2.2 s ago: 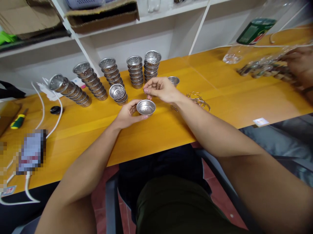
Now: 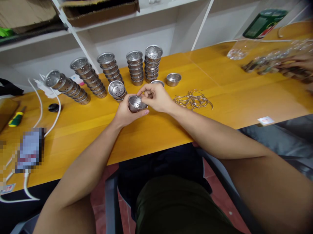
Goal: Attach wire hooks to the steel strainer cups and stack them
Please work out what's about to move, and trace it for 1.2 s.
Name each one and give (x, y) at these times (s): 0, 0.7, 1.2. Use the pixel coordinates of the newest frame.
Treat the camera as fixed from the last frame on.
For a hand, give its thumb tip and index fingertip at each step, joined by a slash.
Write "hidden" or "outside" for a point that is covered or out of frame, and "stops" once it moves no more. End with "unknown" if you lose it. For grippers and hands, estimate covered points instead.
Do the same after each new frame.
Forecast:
thin wire hook: (139, 98) (139, 105) (138, 105)
right hand: (139, 102)/(138, 98) (140, 109)/(143, 102) (140, 110)/(142, 104)

